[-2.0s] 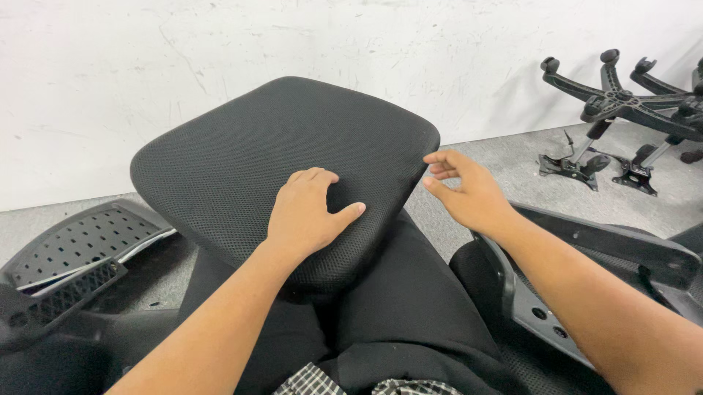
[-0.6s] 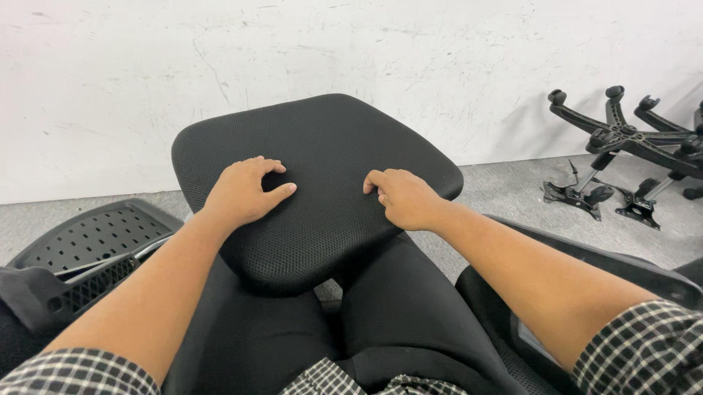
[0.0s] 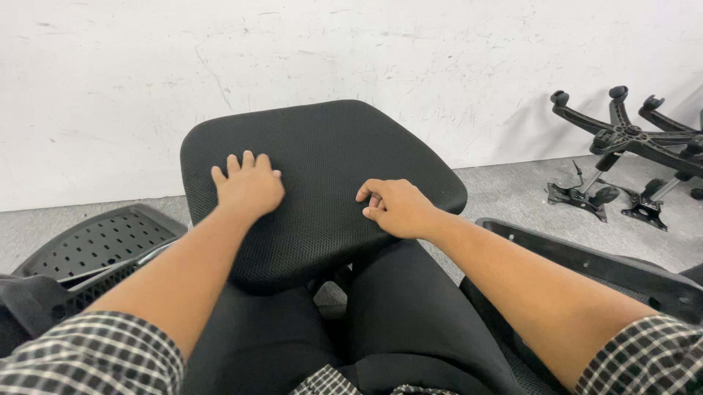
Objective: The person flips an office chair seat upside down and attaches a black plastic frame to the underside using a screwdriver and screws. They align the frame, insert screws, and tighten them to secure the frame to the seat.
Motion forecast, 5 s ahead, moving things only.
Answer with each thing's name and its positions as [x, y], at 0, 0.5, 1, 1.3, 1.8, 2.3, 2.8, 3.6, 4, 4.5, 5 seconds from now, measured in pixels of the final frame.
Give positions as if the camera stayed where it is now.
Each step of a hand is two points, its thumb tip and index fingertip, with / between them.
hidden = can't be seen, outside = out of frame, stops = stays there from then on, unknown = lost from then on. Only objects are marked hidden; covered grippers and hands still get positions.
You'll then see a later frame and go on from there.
black mesh office chair seat: [313, 184] [313, 183] [315, 178] [316, 181] [323, 174] [327, 177] [328, 179] [322, 180] [326, 183] [327, 191] [332, 196]
left hand: [278, 170]/[263, 155] [320, 190]/[295, 168] [308, 187]/[285, 163] [282, 189]/[246, 167] [267, 184]/[227, 161] [255, 176]/[215, 152] [247, 168]/[197, 151] [228, 166]/[161, 176] [230, 158]/[170, 174] [237, 152]/[183, 173] [237, 142]/[221, 171]
right hand: [365, 212]/[363, 202] [356, 219]/[352, 206] [365, 202]/[362, 186] [372, 190]/[375, 167] [379, 172]/[388, 149] [390, 168]/[405, 148] [408, 166]/[441, 164] [406, 196]/[450, 189] [386, 181]/[405, 177] [394, 151]/[399, 133] [405, 153]/[431, 161]

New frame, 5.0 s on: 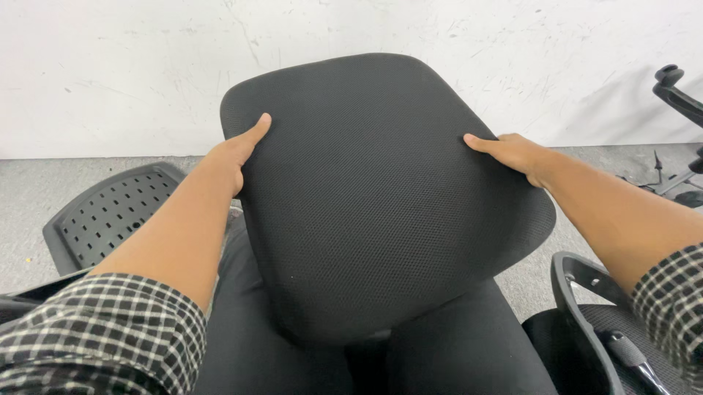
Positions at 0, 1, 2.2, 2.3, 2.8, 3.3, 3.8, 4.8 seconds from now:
black mesh office chair seat: [371, 187] [372, 179] [370, 168] [370, 168] [366, 152] [359, 140] [361, 134] [369, 134]
left hand: [267, 117]/[249, 147] [277, 119]/[241, 149] [278, 166]/[234, 195] [280, 165]/[232, 194] [269, 144]/[233, 175] [261, 127]/[230, 158] [272, 123]/[227, 147] [247, 96]/[229, 129]
right hand: [466, 142]/[494, 151] [453, 138]/[486, 156] [466, 163]/[497, 184] [468, 164]/[495, 187] [464, 150]/[492, 172] [458, 139]/[491, 161] [444, 131]/[471, 151] [469, 128]/[481, 150]

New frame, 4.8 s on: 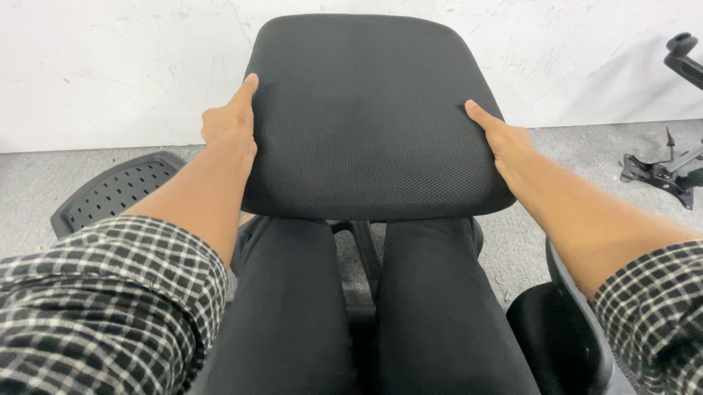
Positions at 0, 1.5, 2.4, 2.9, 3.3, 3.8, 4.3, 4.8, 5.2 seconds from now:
black mesh office chair seat: [371, 113] [359, 69] [370, 58] [363, 72] [360, 102] [359, 107] [360, 108] [355, 110] [357, 119]
left hand: [254, 77]/[238, 111] [175, 61]/[198, 101] [159, 90]/[173, 121] [167, 94]/[174, 109] [167, 87]/[182, 118] [195, 96]/[192, 127] [211, 108]/[212, 153] [213, 109]/[211, 142] [234, 85]/[220, 109]
right hand: [469, 105]/[482, 128] [497, 69]/[503, 99] [605, 87]/[544, 96] [588, 80]/[533, 108] [560, 88]/[520, 128] [522, 94]/[525, 124] [486, 114]/[481, 131] [475, 74]/[482, 106] [476, 102]/[497, 131]

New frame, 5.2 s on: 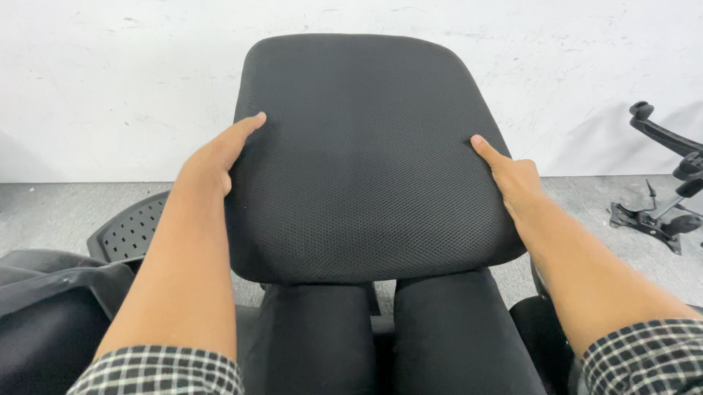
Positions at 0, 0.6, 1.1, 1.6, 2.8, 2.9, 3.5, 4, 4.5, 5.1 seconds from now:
black mesh office chair seat: [368, 154] [369, 116] [364, 78] [377, 82] [394, 75] [394, 66] [404, 5] [405, 0] [410, 17] [402, 31]
left hand: [263, 120]/[246, 140] [188, 85]/[205, 115] [181, 78]/[199, 82] [183, 99]/[202, 107] [169, 101]/[210, 96] [163, 84]/[206, 81] outside/[169, 3] [153, 4]/[159, 35] [159, 35]/[161, 75] [136, 20]/[200, 20]
right hand: [475, 144]/[494, 170] [554, 107]/[524, 140] [560, 84]/[509, 113] [590, 105]/[529, 126] [645, 138]/[552, 147] [644, 133]/[552, 139] [647, 80]/[575, 115] [664, 77]/[571, 105] [644, 100]/[576, 105] [673, 100]/[576, 97]

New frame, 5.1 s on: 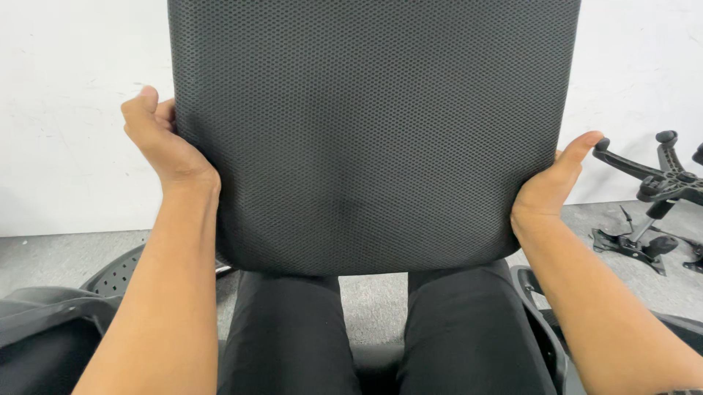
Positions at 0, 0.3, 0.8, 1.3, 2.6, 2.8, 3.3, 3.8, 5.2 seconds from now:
black mesh office chair seat: [370, 93] [370, 97] [371, 105] [374, 103] [374, 64] [372, 68] [379, 59] [389, 67] [388, 82]
left hand: [145, 95]/[199, 91] [169, 71]/[200, 59] [238, 40]/[220, 52] outside/[139, 13] [102, 19]/[172, 36] [112, 25]/[181, 39] [137, 33]/[176, 56] [119, 48]/[173, 82] [239, 210]/[190, 114]
right hand: [602, 140]/[528, 139] [602, 141]/[517, 130] [598, 154]/[507, 145] [606, 141]/[510, 137] [639, 71]/[532, 65] [641, 71]/[533, 73] [586, 74]/[536, 83] [627, 104]/[569, 93] [518, 238]/[533, 179]

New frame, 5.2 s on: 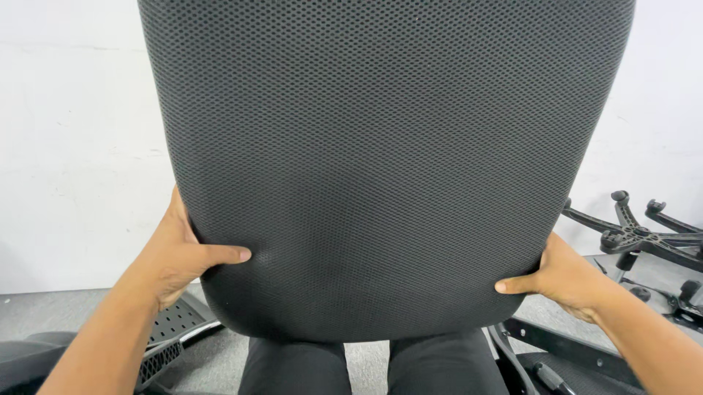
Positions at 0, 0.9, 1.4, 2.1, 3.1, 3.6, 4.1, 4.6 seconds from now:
black mesh office chair seat: [376, 148] [382, 139] [379, 122] [373, 130] [377, 126] [380, 125] [385, 132] [376, 132]
left hand: [244, 258]/[206, 174] [146, 150]/[229, 144] [147, 117]/[200, 153] [159, 141]/[196, 177] [181, 161]/[223, 151] [183, 152]/[226, 143] [192, 149]/[197, 191] [159, 148]/[199, 121]
right hand: [497, 282]/[506, 229] [497, 259]/[503, 225] [482, 225]/[486, 201] [485, 242]/[483, 210] [520, 206]/[509, 176] [534, 156]/[520, 143] [536, 166]/[530, 162] [550, 200]/[544, 170]

